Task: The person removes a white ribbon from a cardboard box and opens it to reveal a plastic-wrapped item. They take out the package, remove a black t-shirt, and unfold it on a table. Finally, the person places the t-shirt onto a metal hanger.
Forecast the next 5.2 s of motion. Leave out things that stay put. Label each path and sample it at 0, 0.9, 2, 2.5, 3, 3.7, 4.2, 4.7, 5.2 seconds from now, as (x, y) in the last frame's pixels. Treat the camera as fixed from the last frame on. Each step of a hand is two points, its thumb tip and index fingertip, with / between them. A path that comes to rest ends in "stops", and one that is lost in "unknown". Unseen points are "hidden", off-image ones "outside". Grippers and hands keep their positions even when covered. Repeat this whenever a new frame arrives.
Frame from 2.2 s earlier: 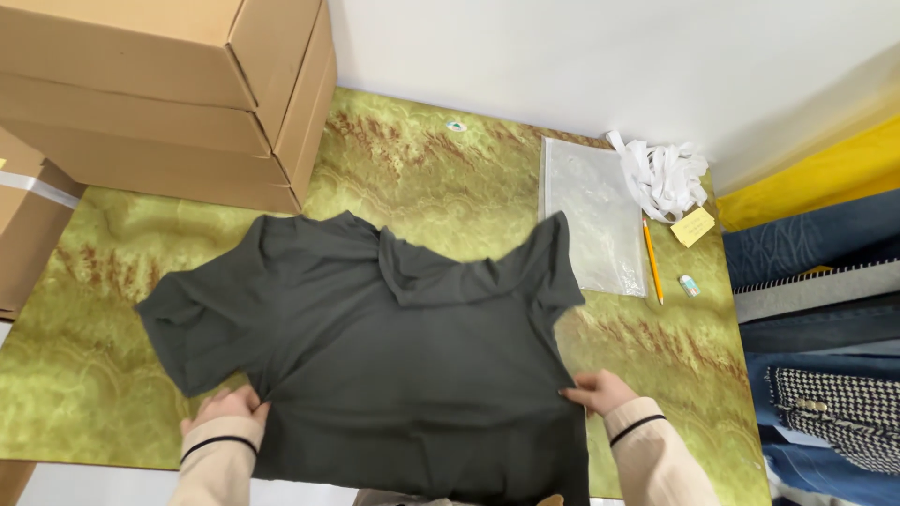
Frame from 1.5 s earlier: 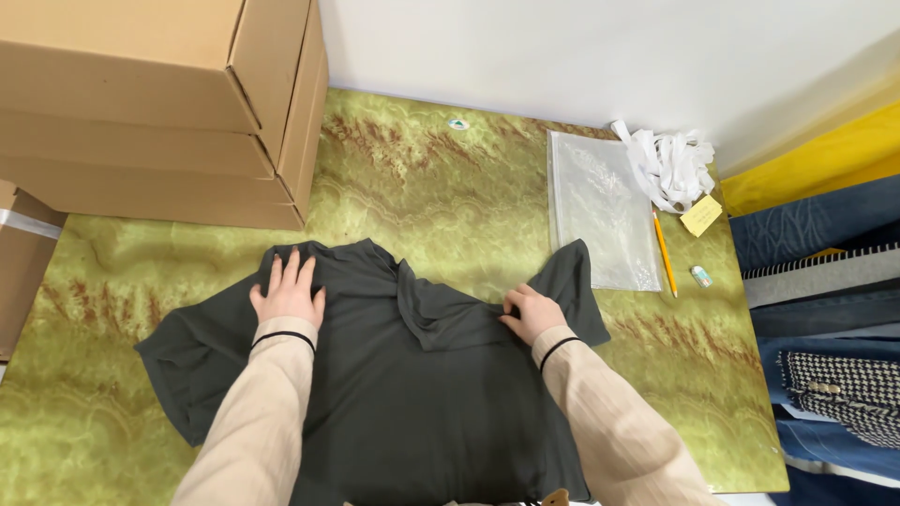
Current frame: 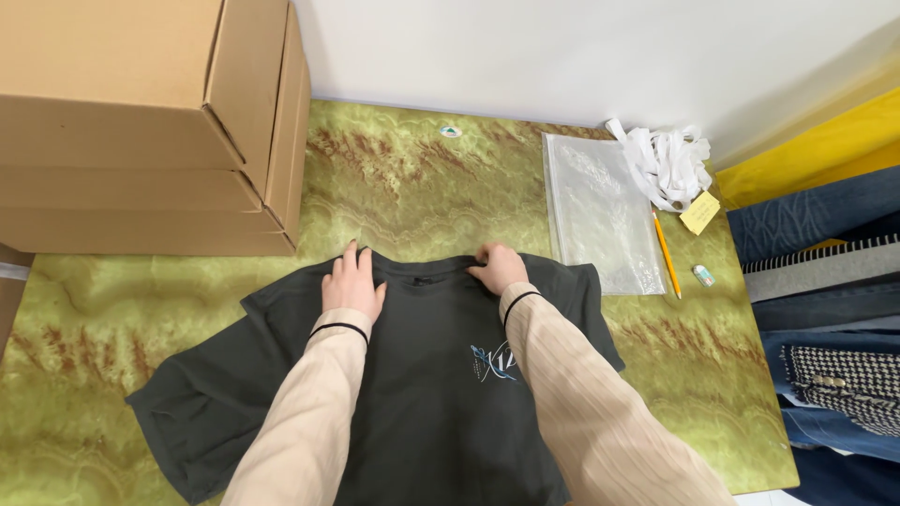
black t-shirt: (415, 379) (431, 406) outside outside outside outside outside outside outside
left hand: (382, 288)/(365, 251) (418, 318)/(420, 303) outside outside outside outside outside outside outside
right hand: (469, 272)/(478, 259) (517, 316)/(532, 306) outside outside outside outside outside outside outside

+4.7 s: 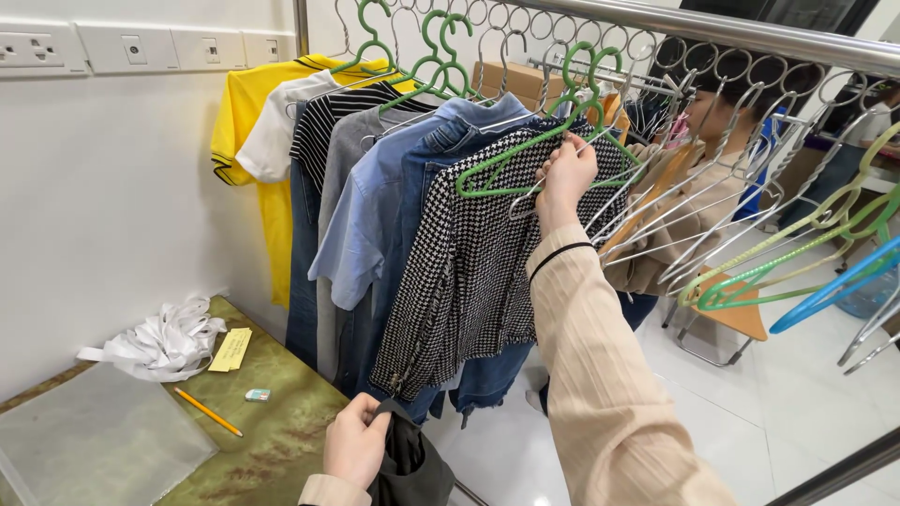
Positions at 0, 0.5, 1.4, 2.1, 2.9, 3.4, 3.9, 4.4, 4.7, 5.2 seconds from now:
black t-shirt: (412, 461) (411, 466) outside outside outside outside outside outside outside outside
metal wire hanger: (577, 169) (583, 168) (532, 302) (446, 483) outside outside outside outside outside outside
left hand: (385, 415)/(380, 428) (382, 422)/(379, 433) (376, 440)/(375, 431) outside/(340, 501) outside outside outside outside outside outside
right hand: (569, 143)/(565, 136) (581, 139)/(576, 125) (495, 318)/(492, 305) outside outside outside outside outside outside outside

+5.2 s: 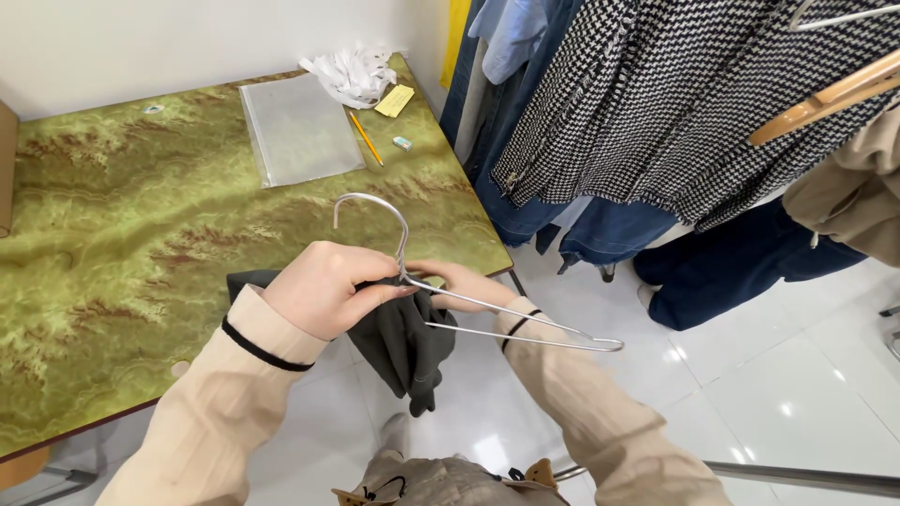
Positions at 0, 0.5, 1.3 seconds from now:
black t-shirt: (394, 335) (385, 335) (413, 304)
metal wire hanger: (415, 298) (359, 286) (383, 281)
left hand: (401, 292)/(395, 284) (352, 287)/(345, 283) (380, 282)/(375, 280)
right hand: (430, 304)/(402, 264) (483, 274)/(478, 271) (490, 247)/(502, 253)

